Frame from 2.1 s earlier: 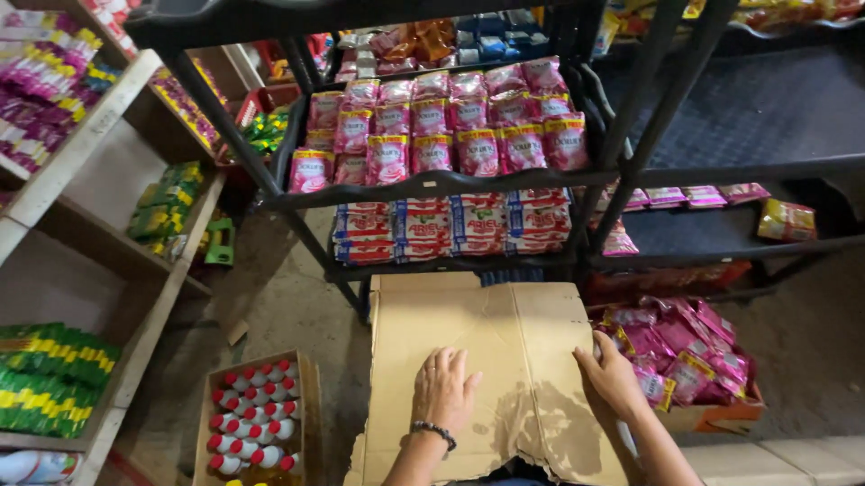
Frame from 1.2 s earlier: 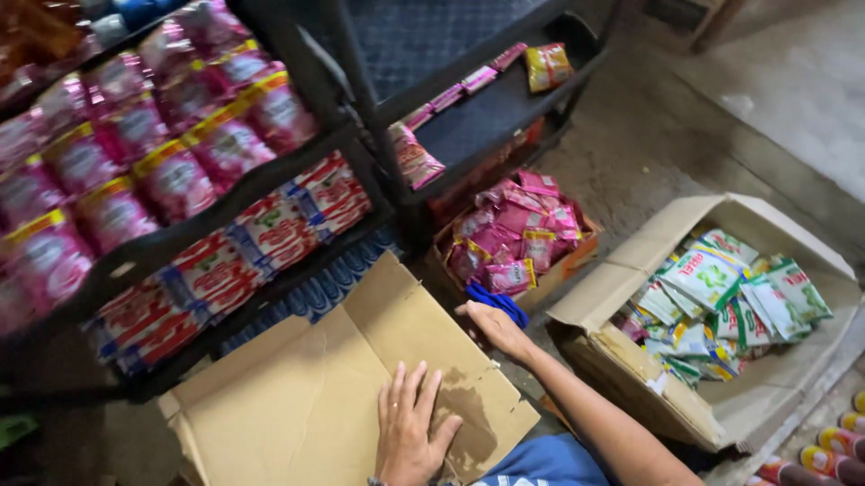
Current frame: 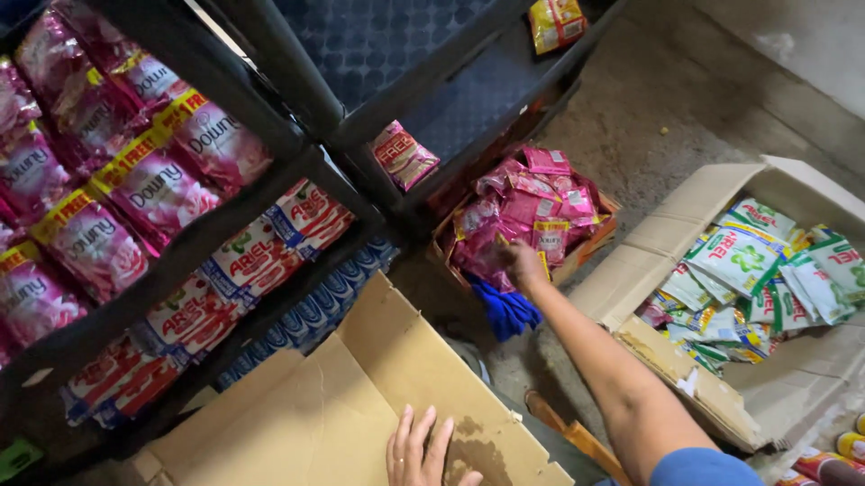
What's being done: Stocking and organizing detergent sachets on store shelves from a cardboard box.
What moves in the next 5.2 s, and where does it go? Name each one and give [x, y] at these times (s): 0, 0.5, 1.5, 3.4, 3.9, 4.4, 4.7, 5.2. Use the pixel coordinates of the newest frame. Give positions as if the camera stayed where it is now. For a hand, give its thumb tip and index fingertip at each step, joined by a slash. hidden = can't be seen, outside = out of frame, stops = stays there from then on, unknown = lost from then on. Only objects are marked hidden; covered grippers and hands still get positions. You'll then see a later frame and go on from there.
pink Downy sachet: [520, 262] [456, 327] outside [429, 402] [388, 472] outside outside outside
pink Downy sachet: hidden hidden hidden hidden [443, 280] outside outside outside
pink Downy sachet: hidden hidden hidden hidden [504, 321] outside outside outside
left hand: [483, 472]/[450, 424] [446, 416]/[396, 361] [397, 443]/[416, 425] [394, 412]/[414, 398] [358, 463]/[389, 423] outside outside outside
right hand: [505, 254]/[501, 250] [485, 304]/[471, 268] [357, 444]/[360, 437] [537, 213]/[537, 213] [510, 265]/[509, 270] [343, 483]/[339, 483] outside [352, 478]/[352, 482]

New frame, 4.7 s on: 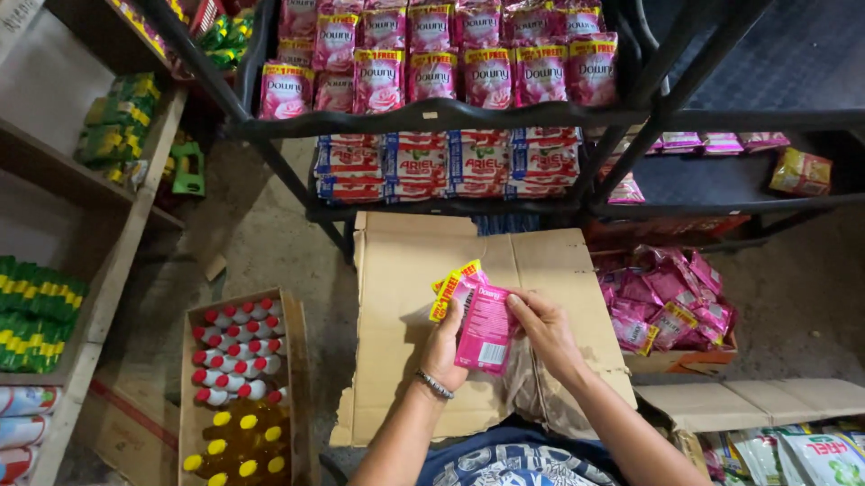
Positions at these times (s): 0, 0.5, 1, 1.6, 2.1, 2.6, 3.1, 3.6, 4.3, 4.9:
pink Downy sachet: [451, 292] [438, 271] [449, 285] [464, 280] [472, 279] [474, 280] hidden hidden hidden hidden
pink Downy sachet: [457, 296] [460, 308] [463, 329] [469, 329] [478, 317] [478, 318] [482, 328] [478, 353] [471, 386] [470, 327]
pink Downy sachet: [485, 328] [558, 345] [524, 364] [517, 352] [517, 337] [517, 339] [526, 349] [535, 356] [625, 356] [554, 358]
left hand: [454, 296]/[473, 293] [436, 292]/[453, 292] [441, 305]/[457, 308] [454, 302]/[463, 302] [466, 317]/[470, 304] [465, 311]/[471, 314] [476, 320]/[478, 316] [453, 320]/[463, 327] [451, 345]/[457, 360] [440, 296]/[454, 305]
right hand: [509, 296]/[503, 291] [550, 282]/[542, 288] [479, 330]/[483, 326] [479, 316]/[488, 308] [495, 284]/[498, 285] [488, 289]/[498, 280] [493, 303]/[496, 301] [508, 309]/[498, 305] [576, 317]/[587, 322] [506, 311]/[492, 304]

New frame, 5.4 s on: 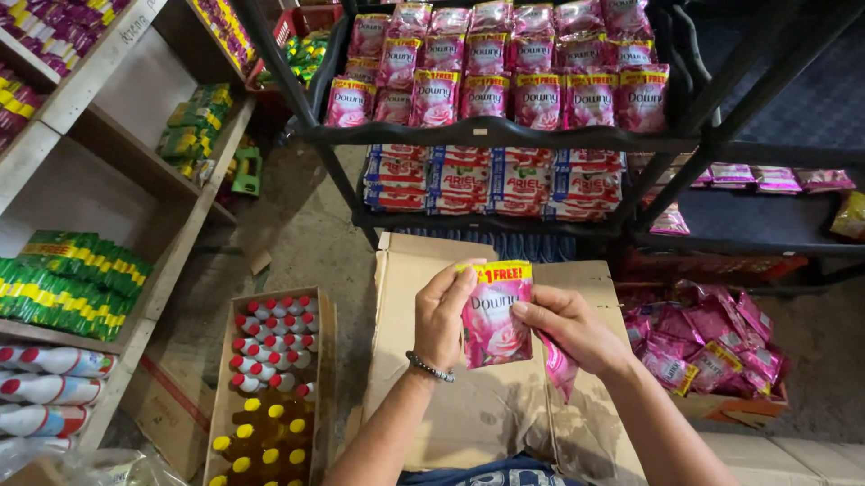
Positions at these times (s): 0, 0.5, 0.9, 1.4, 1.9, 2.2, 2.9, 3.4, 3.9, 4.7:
pink Downy sachet: [496, 315] [500, 313] [497, 303] [480, 289] [463, 273] [418, 179] [396, 82] [412, 106] [414, 97] [402, 89]
pink Downy sachet: [560, 364] [558, 365] [556, 362] [546, 373] [527, 338] [485, 245] [486, 131] [497, 118] [500, 119] [514, 236]
left hand: [472, 270]/[482, 265] [466, 271]/[486, 263] [487, 303]/[488, 290] [466, 290]/[469, 274] [452, 292]/[454, 260] [413, 203]/[400, 172] [384, 95]/[389, 78] [403, 108]/[395, 109] [403, 95]/[390, 99] [508, 259]/[525, 261]
right hand: [515, 311]/[512, 326] [516, 311]/[512, 322] [522, 294]/[514, 302] [499, 318]/[493, 319] [490, 287]/[490, 299] [444, 209]/[455, 217] [454, 98]/[457, 106] [464, 80]/[469, 88] [472, 82]/[473, 88] [529, 221]/[515, 214]

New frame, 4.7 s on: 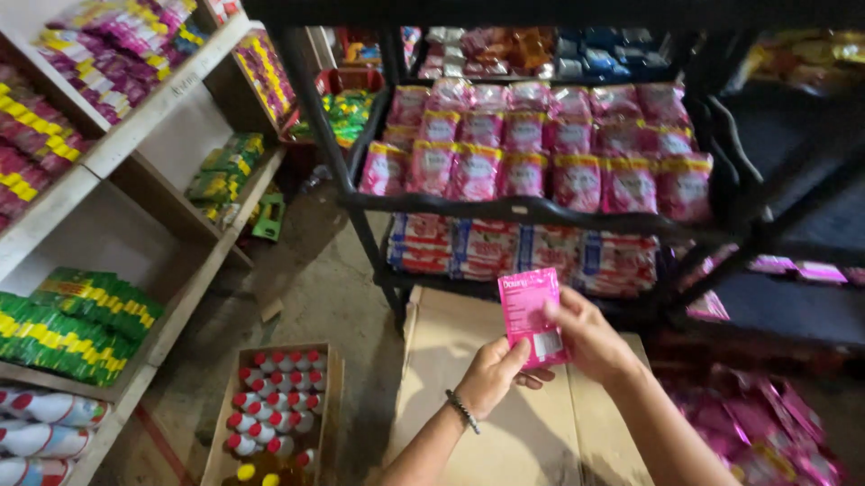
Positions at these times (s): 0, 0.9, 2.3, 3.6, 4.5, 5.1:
pink Downy sachet: [532, 317] [562, 398] [566, 390] [547, 252] [522, 171] [515, 172]
left hand: [526, 342]/[543, 345] [543, 395]/[553, 401] [535, 392]/[544, 398] [519, 251]/[517, 268] [474, 185]/[480, 163] [511, 179]/[501, 188]
right hand: [549, 305]/[534, 295] [623, 392]/[579, 366] [589, 381]/[570, 370] [567, 265]/[566, 273] [523, 177]/[538, 173] [527, 184]/[528, 177]

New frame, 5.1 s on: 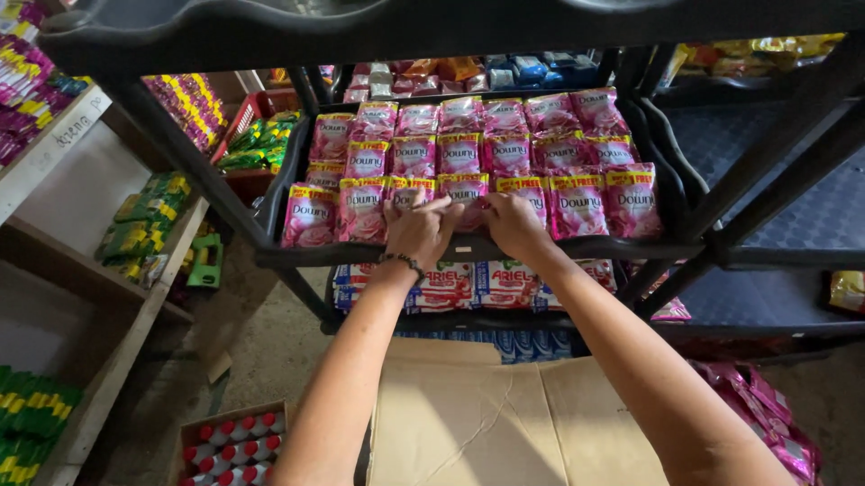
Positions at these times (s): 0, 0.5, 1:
left hand: [459, 213]/[451, 221] [500, 323]/[499, 303] outside
right hand: [479, 212]/[480, 204] [528, 276]/[522, 256] [566, 389]/[570, 378]

